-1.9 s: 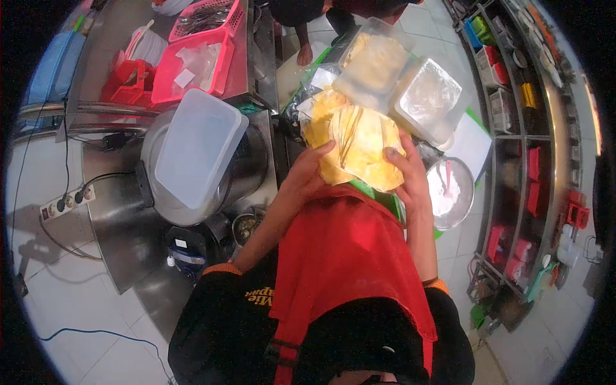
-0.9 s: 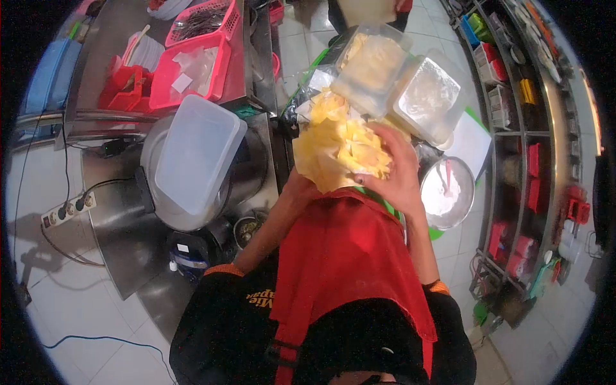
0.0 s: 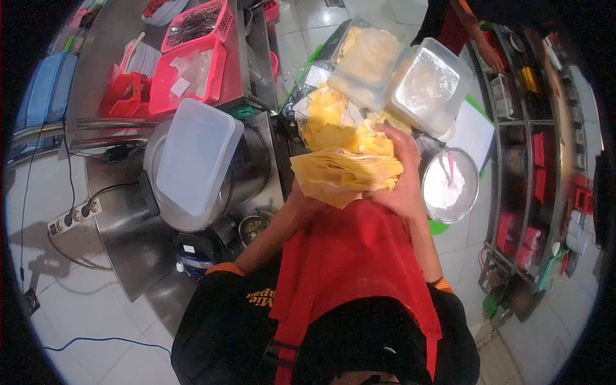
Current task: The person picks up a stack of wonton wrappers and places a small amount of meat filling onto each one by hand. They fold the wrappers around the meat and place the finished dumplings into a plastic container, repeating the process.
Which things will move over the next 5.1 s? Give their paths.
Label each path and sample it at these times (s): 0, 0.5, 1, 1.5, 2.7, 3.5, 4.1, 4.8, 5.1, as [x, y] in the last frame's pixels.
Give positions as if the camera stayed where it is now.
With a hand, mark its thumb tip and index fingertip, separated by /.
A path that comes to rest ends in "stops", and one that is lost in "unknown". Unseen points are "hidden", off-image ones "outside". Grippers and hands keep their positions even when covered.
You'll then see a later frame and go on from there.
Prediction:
stack of yellow wonton wrappers: [346, 173] [349, 168] [357, 177] [357, 172] [273, 170] [292, 166] [303, 163] [351, 153] [373, 166]
clear plastic container with floured bottom: [428, 85] [428, 85] [428, 85] [428, 85] [326, 140] [400, 84] [394, 75] stops
left hand: [341, 188]/[338, 157] [284, 129]/[337, 136] [338, 163]/[361, 138] [329, 171]/[338, 137] [248, 180]/[247, 152] [265, 174]/[267, 145] [280, 167]/[280, 138] [322, 140]/[333, 116] [367, 141]/[376, 119]
right hand: [366, 182]/[380, 131] [389, 153]/[372, 135] [364, 164]/[363, 145] [382, 161]/[386, 135] [373, 161]/[373, 144] [426, 118]/[432, 107] [455, 113]/[455, 107] [462, 126]/[463, 117] [407, 147]/[411, 127]

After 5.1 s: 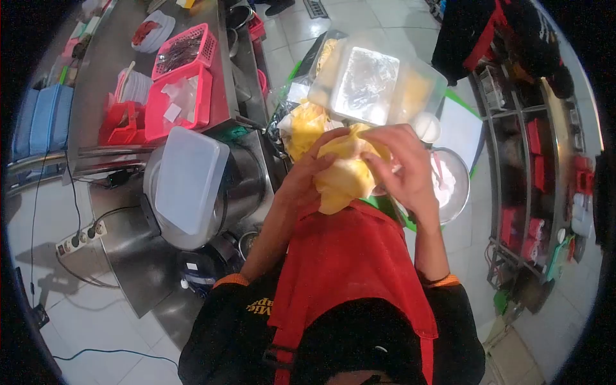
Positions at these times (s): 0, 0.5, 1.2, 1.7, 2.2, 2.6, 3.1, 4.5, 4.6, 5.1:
stack of yellow wonton wrappers: [344, 177] [336, 178] [337, 185] [337, 183] [343, 186] [345, 189] [336, 189] [327, 161] stops
yellow wonton dumpling: [358, 146] [346, 146] [352, 153] [360, 159] [356, 160] [355, 167] [354, 170] [385, 71] stops
left hand: [332, 155]/[345, 131] [328, 154]/[342, 132] [332, 148]/[344, 145] [335, 148]/[343, 149] [348, 165]/[347, 158] [352, 172]/[351, 164] [340, 168]/[343, 163] [310, 162]/[311, 133] [312, 163]/[315, 135] [316, 165]/[318, 137]
right hand: [373, 156]/[373, 135] [357, 155]/[357, 137] [371, 162]/[354, 147] [373, 158]/[374, 137] [365, 165]/[361, 144] [362, 168]/[360, 147] [366, 163]/[362, 142] [430, 125]/[430, 123] [434, 124]/[435, 123] [439, 132]/[437, 126]

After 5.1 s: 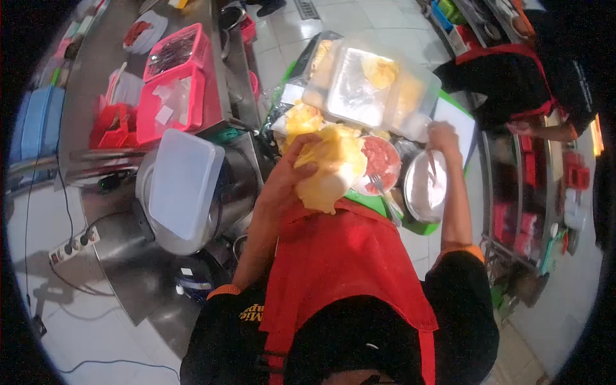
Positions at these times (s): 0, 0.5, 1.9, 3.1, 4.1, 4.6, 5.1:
stack of yellow wonton wrappers: [330, 166] [340, 172] [345, 174] [342, 197] [344, 199] [342, 194] [345, 192]
yellow wonton dumpling: hidden hidden [350, 149] [357, 179] [358, 181] [366, 182] [367, 176]
left hand: [317, 166]/[317, 138] [334, 161]/[334, 138] [344, 163]/[346, 134] [350, 179]/[351, 177] [347, 186]/[352, 171] [348, 180]/[349, 169] [354, 180]/[345, 170]
right hand: [433, 132]/[431, 126] [363, 168]/[357, 155] [368, 185]/[356, 165] [365, 187]/[369, 176] [375, 178]/[373, 164] [381, 176]/[382, 156] [377, 176]/[377, 152]

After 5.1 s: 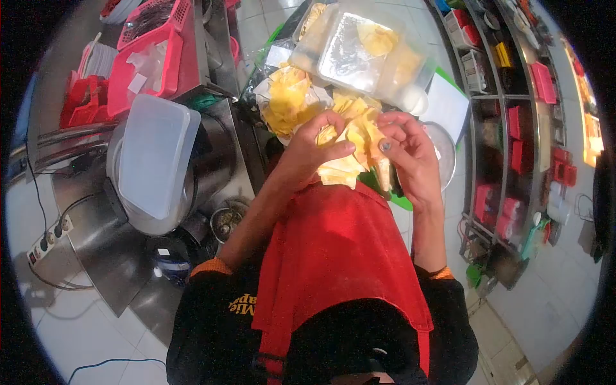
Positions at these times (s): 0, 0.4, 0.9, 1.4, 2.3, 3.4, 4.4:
stack of yellow wonton wrappers: [342, 162] [346, 150] [361, 154] [339, 157] [344, 155] [344, 152] [339, 159]
yellow wonton dumpling: [368, 144] [362, 120] [401, 113] [371, 112] [358, 124] [365, 125] [356, 135]
left hand: [352, 148]/[342, 136] [353, 143]/[354, 123] [349, 146]/[357, 110] [325, 124]/[345, 121] [338, 156]/[338, 128] [342, 121]/[348, 120] [343, 140]/[344, 130]
right hand: [381, 145]/[381, 119] [371, 144]/[373, 118] [419, 123]/[421, 102] [381, 141]/[385, 115] [380, 133]/[380, 117] [381, 126]/[390, 108] [362, 140]/[363, 116]

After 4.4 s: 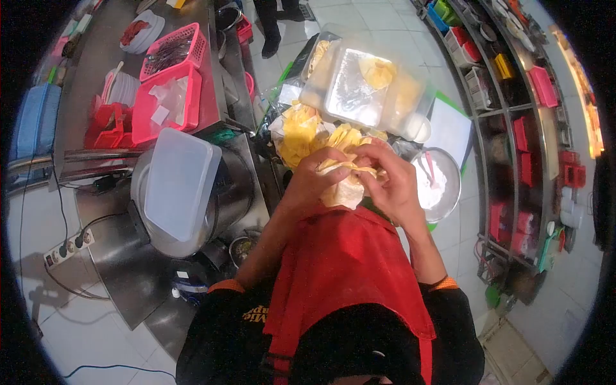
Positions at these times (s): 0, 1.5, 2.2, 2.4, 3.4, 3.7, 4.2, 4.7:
stack of yellow wonton wrappers: [343, 190] [324, 163] [322, 165] [305, 167] [314, 159] [323, 167] [328, 180] [332, 182]
yellow wonton dumpling: [354, 167] [372, 86] [368, 81] [363, 82] [370, 90] stops
yellow wonton dumpling: hidden hidden hidden hidden [320, 148] [333, 156] [346, 166] [338, 157]
left hand: [346, 172]/[346, 164] [313, 172]/[308, 147] [316, 177]/[312, 152] [299, 182]/[295, 157] [311, 166]/[306, 141] [324, 165]/[319, 140] [328, 160]/[327, 152] [331, 159]/[332, 150]
right hand: [361, 172]/[360, 150] [426, 139]/[426, 135] [371, 79]/[370, 70] [366, 83]/[362, 71] [337, 161]/[335, 141] [351, 152]/[346, 137] [361, 151]/[355, 137] [350, 165]/[349, 149]

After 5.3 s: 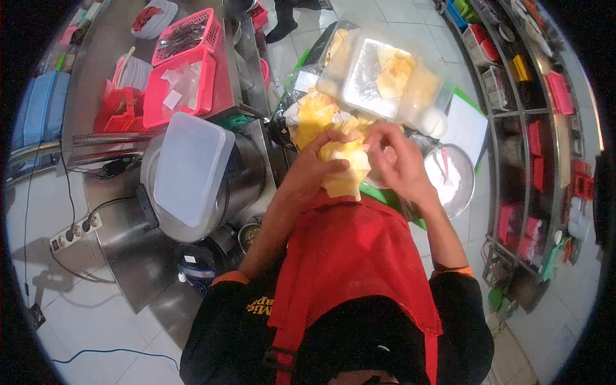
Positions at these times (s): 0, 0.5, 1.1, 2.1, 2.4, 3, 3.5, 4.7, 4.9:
stack of yellow wonton wrappers: [345, 171] [346, 179] [348, 180] [347, 179] [319, 151] [320, 154] [344, 156] [342, 173] [343, 174]
yellow wonton dumpling: [352, 151] [363, 154] [358, 157] [363, 163] [397, 93] [381, 91] stops
yellow wonton dumpling: hidden hidden hidden hidden hidden hidden [342, 143] [362, 157] [360, 150]
left hand: [349, 164]/[345, 142] [343, 153]/[353, 147] [350, 151]/[352, 153] [355, 161]/[352, 155] [313, 147]/[312, 138] [310, 155]/[307, 138] [339, 154]/[336, 120] [336, 144]/[340, 149] [345, 146]/[344, 148]
right hand: [376, 148]/[371, 135] [375, 158]/[376, 135] [380, 160]/[372, 152] [375, 161]/[372, 137] [396, 89]/[395, 73] [448, 114]/[449, 111] [448, 113]/[449, 103] [374, 157]/[370, 136] [374, 149]/[377, 126]

